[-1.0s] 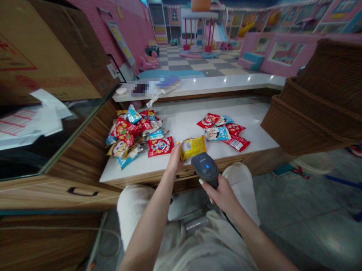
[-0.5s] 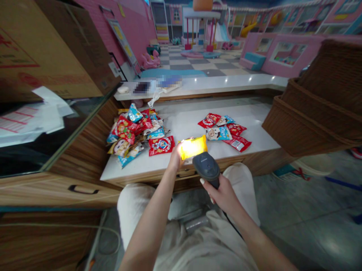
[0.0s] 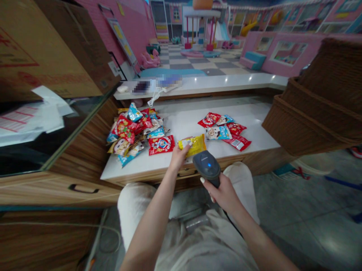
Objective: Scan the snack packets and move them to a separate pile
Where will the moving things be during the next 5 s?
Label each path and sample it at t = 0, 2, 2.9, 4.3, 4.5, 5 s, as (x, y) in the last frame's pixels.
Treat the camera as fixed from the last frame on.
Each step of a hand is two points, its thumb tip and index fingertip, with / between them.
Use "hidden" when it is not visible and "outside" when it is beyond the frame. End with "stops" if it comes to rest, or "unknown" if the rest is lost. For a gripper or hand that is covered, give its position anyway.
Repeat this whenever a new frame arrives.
gray handheld barcode scanner: (207, 166) hidden (218, 161) (208, 163) stops
yellow snack packet: (192, 145) (191, 143) (171, 116) (173, 125) stops
blue snack packet: (218, 133) (218, 133) (218, 133) (194, 137) stops
left hand: (193, 143)/(192, 139) (185, 139)/(189, 137) (190, 122)/(184, 122) (188, 136)/(191, 141) stops

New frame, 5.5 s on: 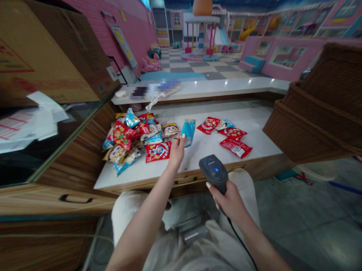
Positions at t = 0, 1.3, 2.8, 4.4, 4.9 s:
gray handheld barcode scanner: (214, 171) hidden (217, 168) (227, 169) (237, 167)
blue snack packet: (188, 132) (176, 123) stops
red snack packet: (209, 125) (210, 123) (193, 143) (164, 120) (164, 120)
left hand: (185, 133)/(187, 131) (208, 128)/(207, 122) (190, 145)/(187, 142) (200, 129)/(198, 117) (226, 131)/(227, 124)

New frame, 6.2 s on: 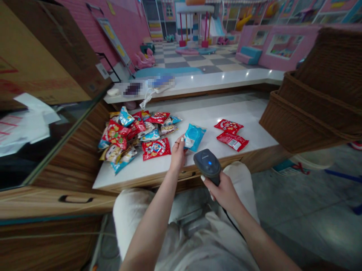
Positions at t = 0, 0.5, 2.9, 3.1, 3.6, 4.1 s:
gray handheld barcode scanner: (208, 164) (206, 164) (231, 166) (223, 165) (209, 165) (209, 164)
blue snack packet: (194, 137) (192, 137) (156, 115) stops
red snack packet: (232, 140) (232, 140) (213, 136) (198, 136) (190, 137) (191, 138)
left hand: (184, 137)/(185, 134) (184, 138)/(184, 134) (204, 131)/(199, 133) (186, 134)/(182, 137) (177, 139)/(176, 139) (177, 139)/(176, 139)
right hand: (203, 178)/(205, 180) (202, 177)/(204, 181) (223, 177)/(226, 182) (216, 177)/(220, 181) (203, 177)/(207, 180) (204, 176)/(207, 181)

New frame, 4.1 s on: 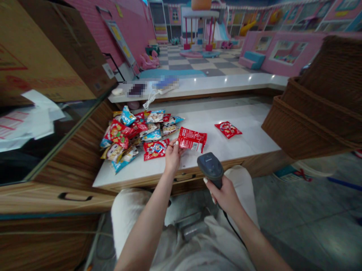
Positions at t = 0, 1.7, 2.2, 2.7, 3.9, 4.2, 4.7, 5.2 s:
gray handheld barcode scanner: (210, 167) (241, 167) (238, 168) hidden (215, 169) (215, 169) (207, 181) (202, 194)
red snack packet: (192, 139) (171, 133) stops
red snack packet: (228, 129) (228, 127) (217, 129) (195, 145) (175, 131) (159, 126) stops
left hand: (179, 140)/(178, 140) (233, 137)/(234, 126) (217, 132)/(216, 126) (189, 143)/(187, 142) (177, 133)/(174, 128) (169, 133)/(165, 125) (176, 159)/(175, 169) (177, 160)/(175, 165)
right hand: (204, 179)/(208, 184) (231, 175)/(233, 181) (228, 177)/(229, 183) unknown

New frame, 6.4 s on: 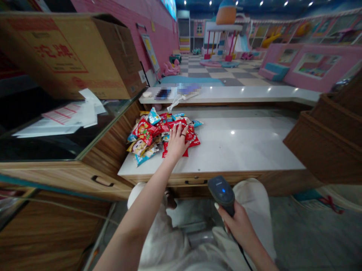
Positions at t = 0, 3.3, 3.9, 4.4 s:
gray handheld barcode scanner: hidden hidden (230, 183) (223, 179)
red snack packet: (192, 139) (191, 134) (201, 147) (202, 150)
red snack packet: (180, 130) (244, 146) stops
left hand: (187, 141)/(187, 128) (194, 144)/(195, 131) (193, 146)/(194, 145) (200, 149)/(196, 149)

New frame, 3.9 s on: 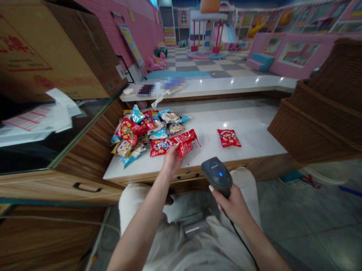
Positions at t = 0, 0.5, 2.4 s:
gray handheld barcode scanner: (217, 175) (211, 172) (229, 175)
red snack packet: (187, 142) (189, 145) (236, 133)
left hand: (180, 142)/(181, 141) (187, 145)/(184, 145) (200, 148)/(201, 135)
right hand: (210, 188)/(215, 195) (205, 184)/(210, 189) (220, 186)/(225, 195)

